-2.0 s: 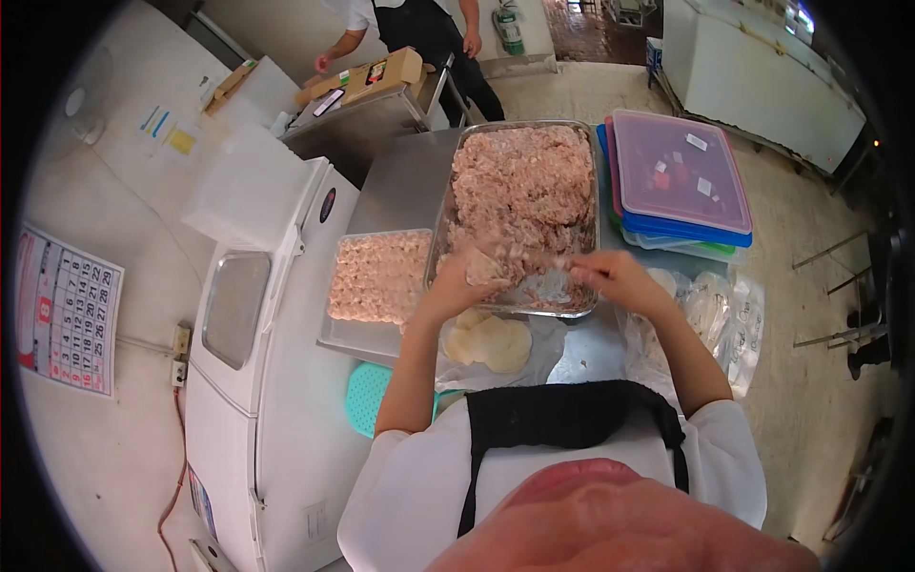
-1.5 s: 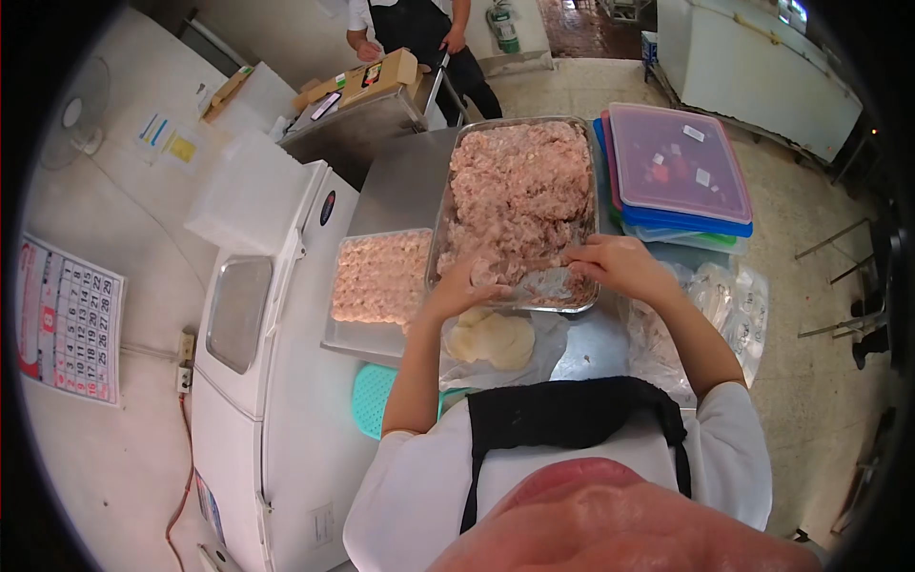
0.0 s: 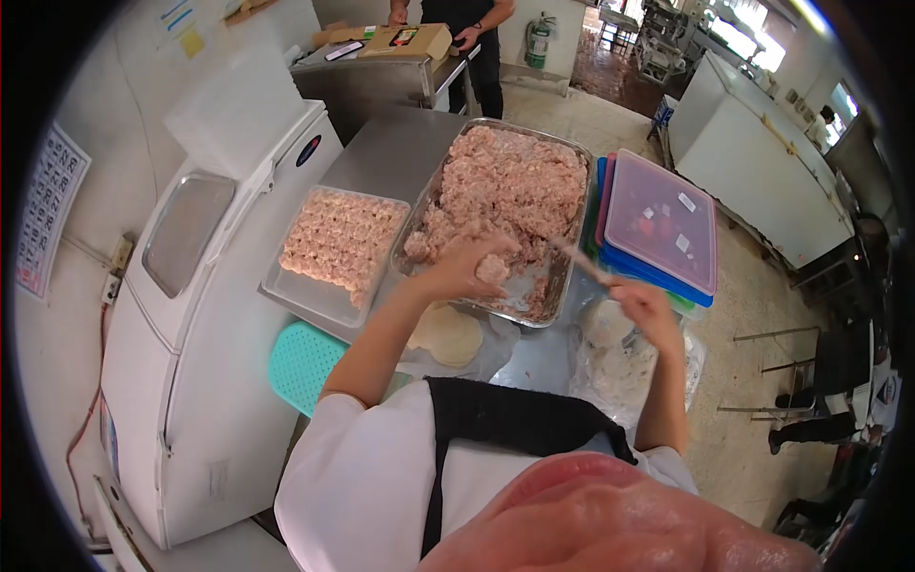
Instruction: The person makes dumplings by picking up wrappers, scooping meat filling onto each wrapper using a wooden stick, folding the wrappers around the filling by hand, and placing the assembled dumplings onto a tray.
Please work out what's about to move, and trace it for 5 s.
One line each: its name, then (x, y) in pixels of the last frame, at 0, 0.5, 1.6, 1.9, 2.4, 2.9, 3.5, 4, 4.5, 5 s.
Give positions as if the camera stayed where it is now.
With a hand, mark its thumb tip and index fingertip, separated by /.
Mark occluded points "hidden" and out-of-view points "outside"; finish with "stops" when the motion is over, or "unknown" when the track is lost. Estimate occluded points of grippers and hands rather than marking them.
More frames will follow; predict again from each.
wooden stick: (583, 262) (515, 271) (461, 259) (476, 252) (468, 260) (442, 277) (400, 286) (418, 300) (422, 285) (532, 249)
meat dumpling: (492, 269) (480, 262) (437, 235) (449, 229) (414, 234) (285, 258) (319, 288) (359, 305) (354, 316) (355, 316)
left hand: (507, 290)/(512, 255) (490, 274)/(487, 256) (437, 259)/(449, 236) (449, 250)/(460, 228) (418, 256)/(419, 235) (291, 269)/(287, 249) (315, 298)/(314, 261) (348, 318)/(357, 282) (342, 311)/(352, 284) (424, 338)/(437, 327)
right hand: (621, 297)/(616, 292) (553, 290)/(551, 272) (481, 288)/(486, 278) (491, 272)/(499, 258) (477, 276)/(486, 262) (451, 299)/(454, 288) (401, 311)/(404, 304) (418, 336)/(424, 328) (430, 319)/(434, 321) (551, 253)/(562, 259)

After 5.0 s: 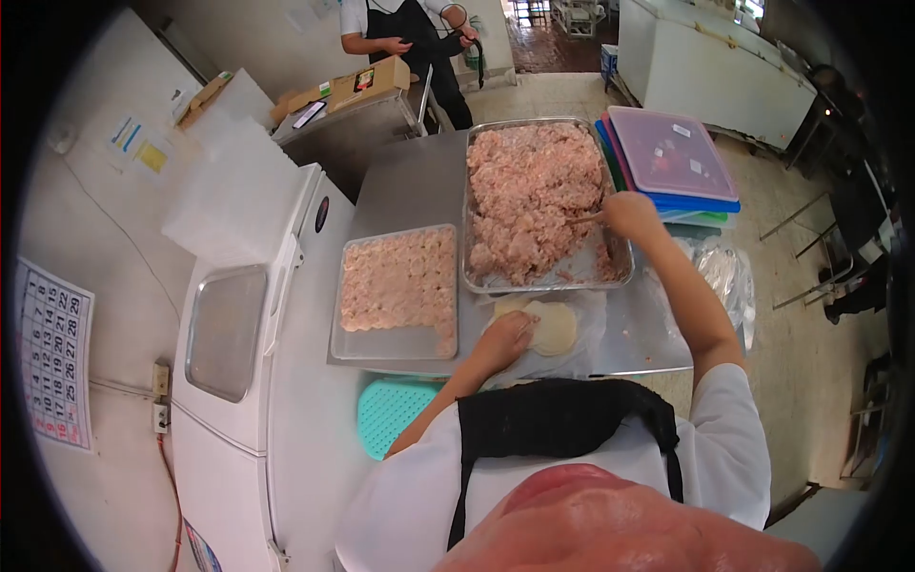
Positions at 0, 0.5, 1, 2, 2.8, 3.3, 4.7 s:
wooden stick: (586, 219) (600, 256) (605, 245) (577, 270) (560, 279) (555, 276) (544, 236)
round dumpling wrapper: (512, 313) (522, 312) (532, 309) (538, 294) (450, 284) (481, 282) (505, 230)
left hand: (528, 336)/(535, 321) (550, 329)/(541, 316) (537, 312)/(534, 312) (531, 286)/(537, 276) (437, 277)/(436, 266) (459, 275)/(473, 264) (471, 206)/(503, 201)
right hand: (604, 216)/(615, 217) (621, 248)/(623, 247) (617, 235)/(620, 237) (607, 263)/(615, 265) (576, 274)/(587, 281) (575, 271)/(584, 281) (580, 249)/(576, 236)

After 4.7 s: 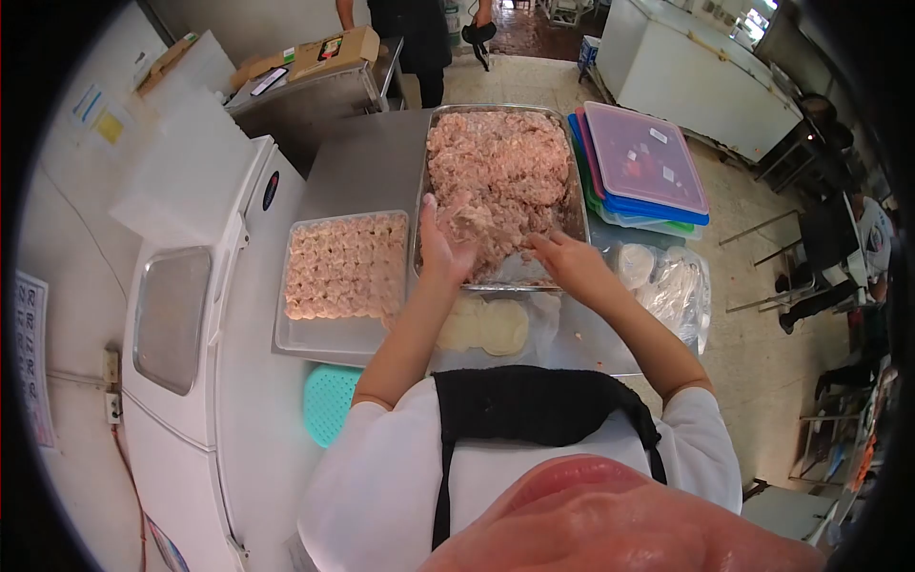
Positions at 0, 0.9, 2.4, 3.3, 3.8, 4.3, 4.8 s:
wooden stick: (503, 237) (517, 238) (549, 221) (545, 237) (503, 252) (493, 267) (499, 288)
round dumpling wrapper: (462, 226) (470, 220) (491, 225) (495, 228) (400, 251) (314, 323) (373, 327)
left hand: (427, 199)/(462, 194) (483, 234)/(481, 212) (514, 247)/(486, 194) (517, 245)/(500, 219) (427, 268)/(412, 243) (326, 338)/(313, 306) (380, 327)/(363, 293)
right hand: (540, 255)/(537, 241) (543, 248)/(541, 235) (577, 233)/(571, 218) (585, 241)/(579, 225) (520, 263)/(518, 247) (504, 288)/(500, 281) (508, 311)/(502, 303)

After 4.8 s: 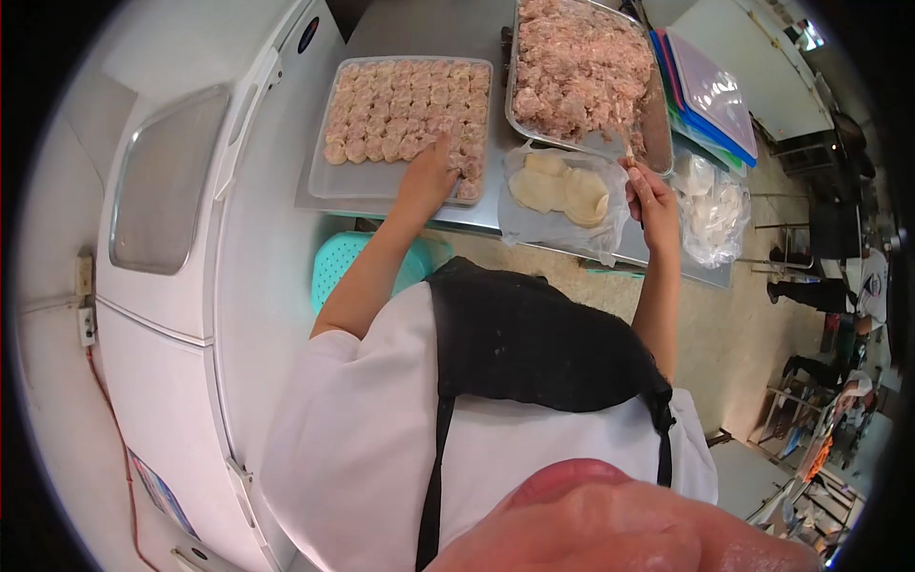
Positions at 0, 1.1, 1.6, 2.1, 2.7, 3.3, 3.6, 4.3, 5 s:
wooden stick: (625, 147) (623, 90) (616, 145) (640, 131) (624, 116) (617, 107) (629, 97) (645, 122) (683, 110)
round dumpling wrapper: hidden (562, 170) (565, 177) (581, 169) (574, 133) (580, 83) (584, 74) (623, 112) (630, 105)
left hand: (455, 173)/(442, 132) (580, 199)/(577, 176) (594, 204)/(592, 188) (577, 168)/(575, 159) (564, 118)/(567, 112) (545, 45)/(578, 57) (570, 44)/(581, 52) (639, 127)/(639, 109) (646, 126)/(640, 97)
right hand: (635, 170)/(621, 163) (651, 104)/(651, 105) (634, 164)/(637, 159) (656, 131)/(658, 135) (641, 123)/(629, 136) (642, 139)/(640, 129) (663, 131)/(657, 116) (677, 141)/(661, 129) (710, 136)/(696, 127)

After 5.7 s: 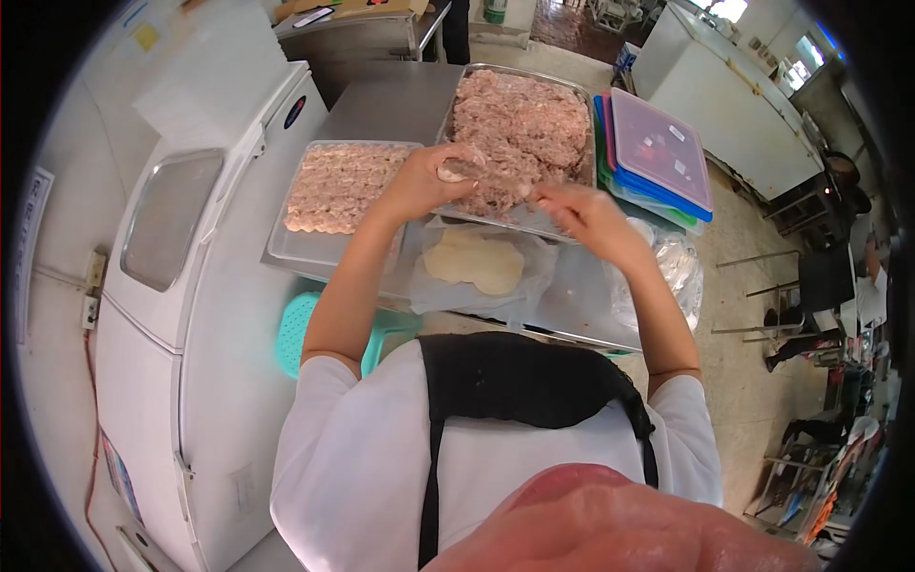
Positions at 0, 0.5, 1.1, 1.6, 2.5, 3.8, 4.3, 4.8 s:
wooden stick: (508, 183) (465, 218) (504, 233) (518, 218) (553, 209) (530, 174) (532, 177) (514, 191)
round dumpling wrapper: (455, 170) (322, 221) (368, 255) stops
round dumpling wrapper: hidden hidden hidden hidden (482, 249) (480, 254) (479, 195) (465, 175)
left hand: (480, 190)/(473, 163) (328, 241)/(326, 220) (370, 259)/(367, 217) (359, 251)/(355, 225) (495, 270)/(492, 246) (488, 267)/(496, 261) (467, 172)/(480, 171) (427, 149)/(463, 147)
right hand: (550, 209)/(548, 190) (479, 238)/(480, 225) (516, 260)/(511, 252) (547, 228)/(550, 233) (573, 209)/(580, 210) (546, 183)/(534, 196) (548, 185)/(531, 200) (547, 210)/(548, 197)

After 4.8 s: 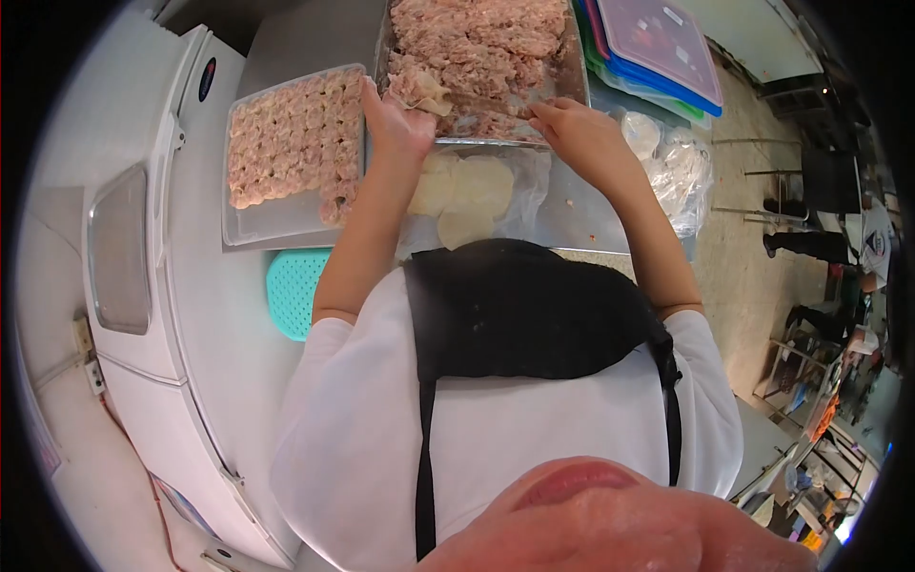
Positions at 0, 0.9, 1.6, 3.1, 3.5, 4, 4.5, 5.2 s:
wooden stick: (489, 104) (547, 75) (536, 83) (442, 173) (471, 140) (522, 136) (539, 89) (488, 130)
round dumpling wrapper: (420, 93) (505, 70) (455, 78) (296, 202) (311, 195) (315, 193) (315, 193) hidden
round dumpling wrapper: (465, 229) (465, 229) (465, 229) (465, 229) (465, 229) (464, 228) (448, 206) (359, 114)
left hand: (363, 76)/(410, 59) (534, 103)/(529, 57) (488, 98)/(460, 57) (306, 216)/(282, 180) (316, 205)/(294, 171) (479, 205)/(482, 189) (466, 203)/(465, 186) (341, 106)/(347, 94)
right hand: (537, 125)/(535, 106) (607, 105)/(587, 92) (573, 90)/(567, 76) (475, 213)/(479, 197) (507, 176)/(508, 160) (555, 142)/(559, 138) (562, 91)/(570, 95) (514, 133)/(521, 140)

